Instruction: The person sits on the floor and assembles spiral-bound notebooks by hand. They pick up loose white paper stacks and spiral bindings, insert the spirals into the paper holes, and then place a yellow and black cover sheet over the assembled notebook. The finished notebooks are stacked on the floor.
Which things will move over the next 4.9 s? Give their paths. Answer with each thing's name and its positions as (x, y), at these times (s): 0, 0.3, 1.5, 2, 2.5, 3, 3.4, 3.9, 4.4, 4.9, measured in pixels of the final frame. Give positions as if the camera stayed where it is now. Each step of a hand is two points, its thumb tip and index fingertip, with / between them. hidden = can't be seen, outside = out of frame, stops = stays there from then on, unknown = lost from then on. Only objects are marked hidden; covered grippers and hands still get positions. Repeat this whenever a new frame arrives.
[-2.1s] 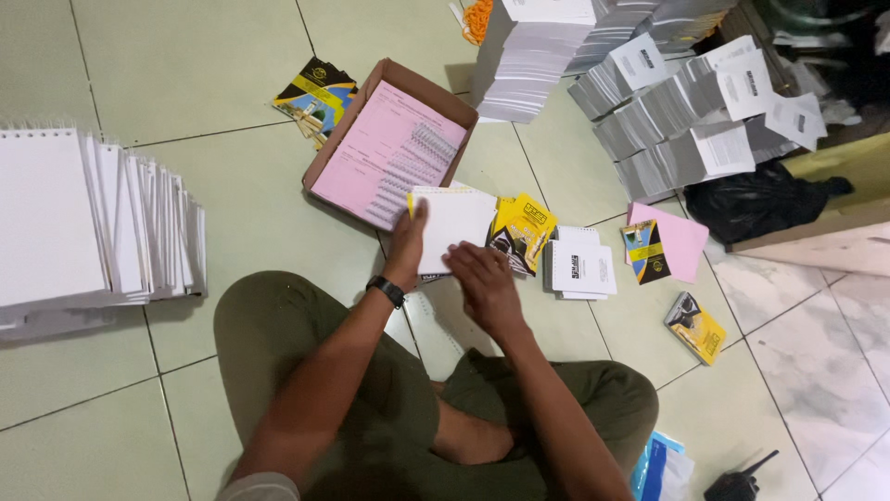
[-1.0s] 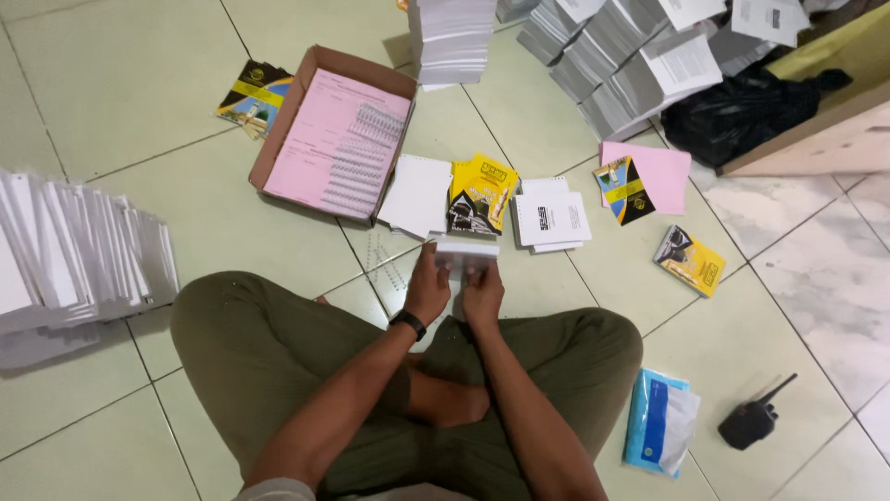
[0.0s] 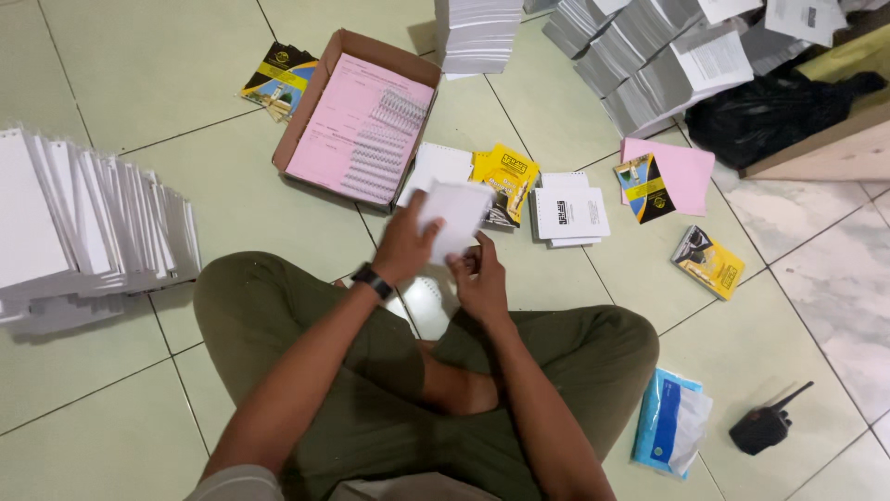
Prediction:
white punched paper stack: (453, 221) (391, 207) (439, 274) (435, 276) (434, 278) (444, 290) stops
white wire spiral binding: (426, 266) (435, 269) (503, 240) (482, 246) (473, 250) (477, 264) stops
left hand: (440, 215)/(426, 195) (385, 203)/(359, 180) (443, 268)/(446, 250) (443, 270)/(445, 250) (446, 272)/(450, 251) (449, 287)/(451, 268) (447, 285)/(450, 270) (446, 288)/(451, 270) (447, 293)/(456, 272) (445, 286)/(455, 266)
right hand: (453, 259)/(470, 241) (449, 282)/(450, 267) (515, 251)/(495, 231) (476, 253)/(481, 236) (468, 253)/(472, 243) (469, 268)/(470, 253) (469, 273)/(476, 258) (471, 264)/(474, 255) (473, 258)/(471, 256) (469, 254)/(473, 249)

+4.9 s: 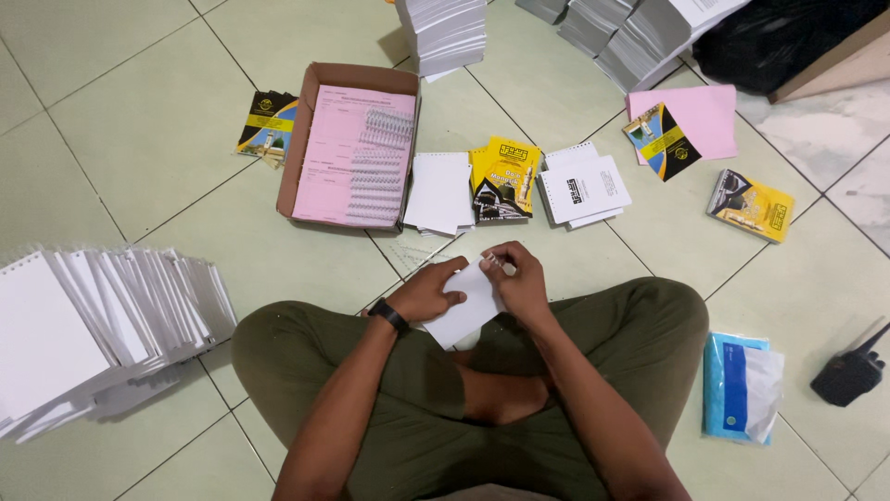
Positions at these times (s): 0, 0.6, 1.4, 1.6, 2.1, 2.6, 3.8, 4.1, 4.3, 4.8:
white punched paper stack: (463, 305) (462, 302) (461, 304) (458, 302) (456, 302) (450, 294) (450, 289) (452, 289) (455, 295) (458, 302)
white wire spiral binding: (495, 263) (492, 264) (490, 263) (489, 262) (487, 264) (480, 260) (480, 253) (480, 255) (483, 262) (487, 270)
left hand: (466, 297)/(472, 275) (463, 295)/(466, 274) (464, 297)/(466, 273) (463, 293)/(463, 273) (460, 292)/(458, 265) (458, 288)/(457, 264) (454, 279)/(452, 258) (454, 281)/(454, 260) (459, 286)/(458, 261) (461, 295)/(463, 273)
right hand: (483, 260)/(486, 254) (487, 258)/(488, 264) (484, 260)/(488, 264) (482, 260)/(488, 266) (482, 263)/(489, 269) (480, 269)/(488, 273) (485, 266)/(494, 262) stops

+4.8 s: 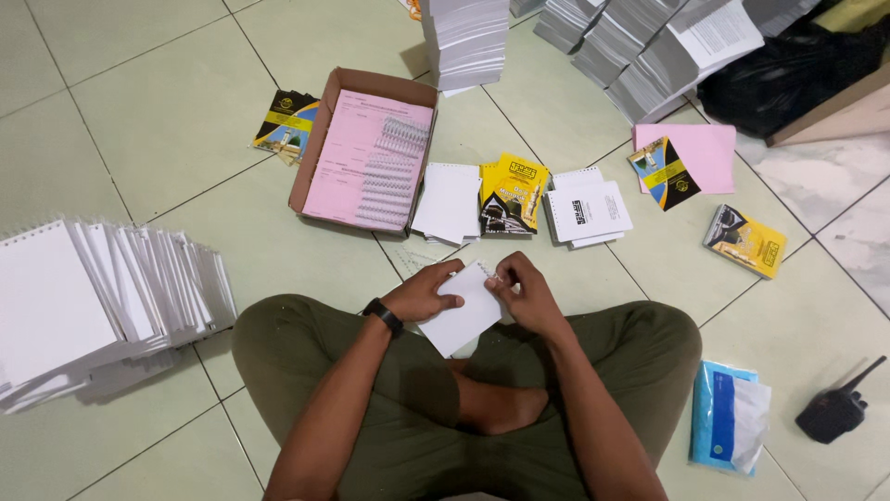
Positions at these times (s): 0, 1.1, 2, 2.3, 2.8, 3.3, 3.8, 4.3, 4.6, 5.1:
white punched paper stack: (462, 309) (473, 315) (480, 288) (484, 276) (478, 273) (475, 272) (235, 296) outside outside hidden
white wire spiral binding: (492, 280) (506, 289) (510, 274) (502, 271) (506, 267) (507, 243) (209, 235) outside outside hidden
left hand: (465, 303)/(468, 281) (470, 307)/(476, 285) (463, 296)/(473, 268) (457, 290)/(476, 267) (459, 281)/(465, 266) (463, 281)/(459, 256) (222, 346)/(192, 327) outside outside (424, 273)/(426, 266)
right hand: (489, 281)/(501, 280) (491, 297)/(502, 294) (494, 280)/(500, 273) (494, 275)/(497, 263) (502, 271)/(509, 264) (518, 260)/(524, 262) (468, 281)/(468, 272) (469, 288)/(470, 285) (475, 283)/(473, 277) (569, 230)/(578, 222)

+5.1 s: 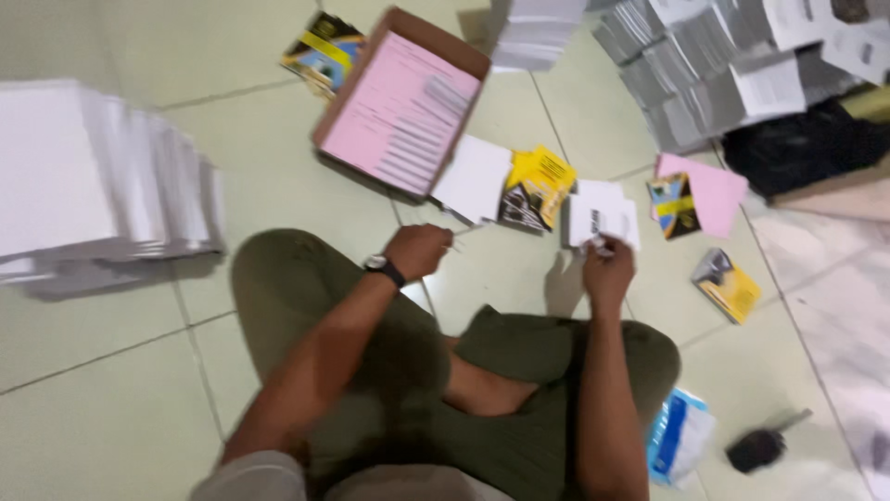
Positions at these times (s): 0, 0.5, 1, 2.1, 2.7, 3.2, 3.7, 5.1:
white page stack with black logo: (604, 224) (600, 231) (581, 257) (512, 257) (509, 254) (516, 252) (500, 234) (470, 207)
left hand: (445, 245)/(447, 239) (439, 239)/(443, 236) (496, 269)/(497, 239) (496, 255)/(495, 247) (493, 257)/(485, 241) (500, 259)/(496, 243) (496, 233)/(493, 207) (471, 201)/(466, 182)
right hand: (591, 241)/(601, 236) (599, 237)/(601, 203) (582, 262)/(601, 234) (525, 273)/(526, 268) (520, 277)/(520, 271) (522, 272)/(526, 261) (512, 257)/(516, 252) (538, 232)/(534, 223)

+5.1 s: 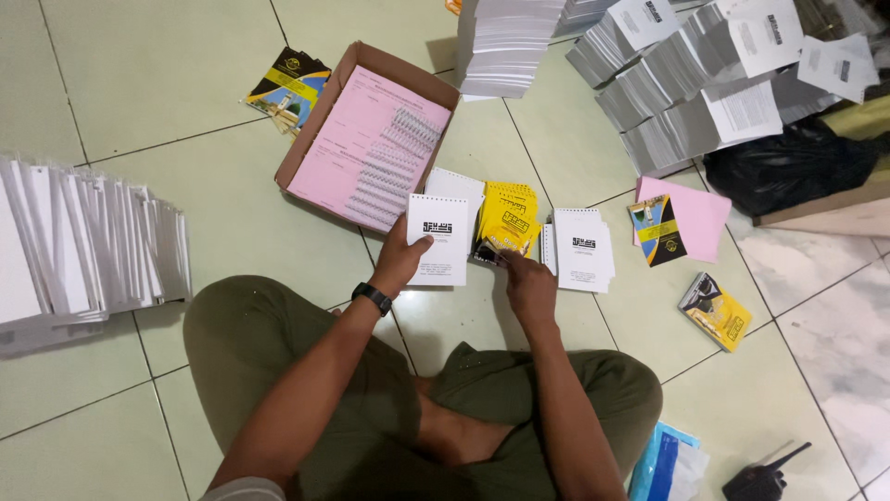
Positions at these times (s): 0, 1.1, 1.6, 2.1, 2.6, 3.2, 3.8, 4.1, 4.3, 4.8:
white page stack with black logo: (437, 241) (339, 198) (334, 208) (388, 244) (475, 284) (495, 299) (487, 301) (376, 248) (369, 266) (400, 282)
yellow and black cover sheet: (506, 234) (392, 201) (414, 209) hidden hidden hidden hidden hidden hidden hidden
blank white cover sheet: (456, 192) (456, 192) (461, 215) (404, 235) (478, 283) (495, 300) (489, 298) (380, 243) (373, 262) (401, 279)
white wire spiral binding: (409, 269) (409, 269) (409, 269) (409, 269) (409, 269) (409, 269) hidden hidden hidden (478, 306)
white wire spiral binding: (394, 269) (394, 269) (394, 269) (394, 269) (394, 269) (394, 269) hidden hidden hidden (456, 316)
left hand: (433, 239)/(428, 218) (370, 197)/(354, 182) (387, 204)/(383, 187) (406, 215)/(407, 199) (470, 277)/(461, 248) (480, 289)/(473, 264) (478, 281)/(468, 251) (389, 226)/(370, 192) (385, 244)/(373, 215) (407, 256)/(402, 231)
right hand: (508, 263)/(504, 254) (438, 254)/(437, 242) (461, 247)/(454, 240) (427, 285)/(418, 253) (495, 291)/(505, 271) (495, 298)/(500, 291) (485, 294)/(491, 286) (432, 289)/(439, 265) (424, 290)/(424, 273) (481, 302)/(495, 283)

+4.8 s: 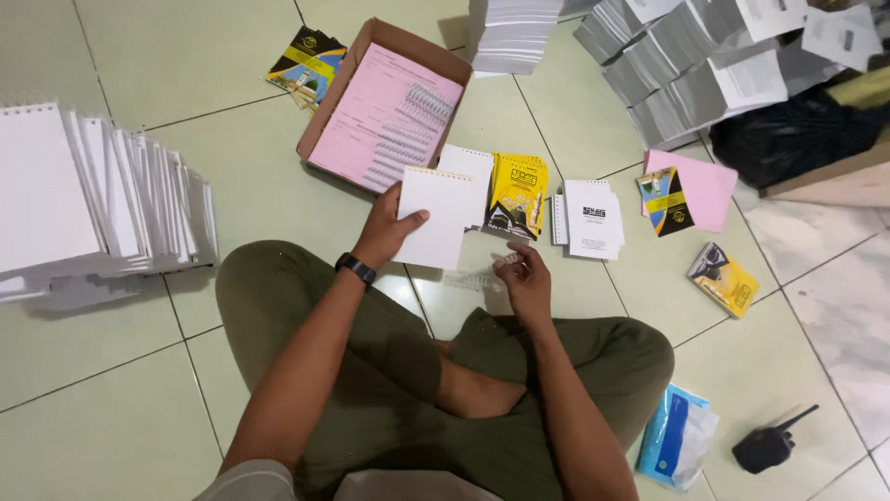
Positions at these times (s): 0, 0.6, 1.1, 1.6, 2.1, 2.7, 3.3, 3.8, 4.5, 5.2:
white page stack with black logo: (432, 218) (427, 260) (440, 275) (440, 275) (440, 275) (440, 275) (440, 275) (440, 275) (440, 275) (446, 282)
blank white cover sheet: (432, 218) (427, 260) (440, 275) (440, 275) (440, 275) (440, 275) (440, 275) (440, 275) (440, 275) (446, 282)
white wire spiral binding: (494, 271) (504, 270) (508, 254) (513, 251) (517, 254) (516, 246) (500, 262) (526, 249) (510, 265) (459, 297)
white wire spiral binding: (473, 281) (490, 277) (481, 256) (478, 246) (477, 245) (473, 247) (420, 229) (471, 280) (493, 284) (516, 288)
left hand: (430, 213)/(424, 190) (429, 254)/(424, 229) (464, 261)/(470, 225) (477, 257)/(481, 239) (477, 254)/(479, 237) (475, 250)/(478, 239) (420, 238)/(422, 231) (481, 269)/(480, 252) (455, 256)/(458, 246) (425, 270)/(416, 253)
right hand: (499, 261)/(511, 245) (521, 266)/(526, 250) (523, 256)/(527, 242) (521, 258)/(530, 240) (518, 260)/(528, 249) (513, 252)/(526, 241) (507, 265)/(507, 256) (528, 258)/(522, 249) (514, 262)/(506, 256) (452, 289)/(457, 292)

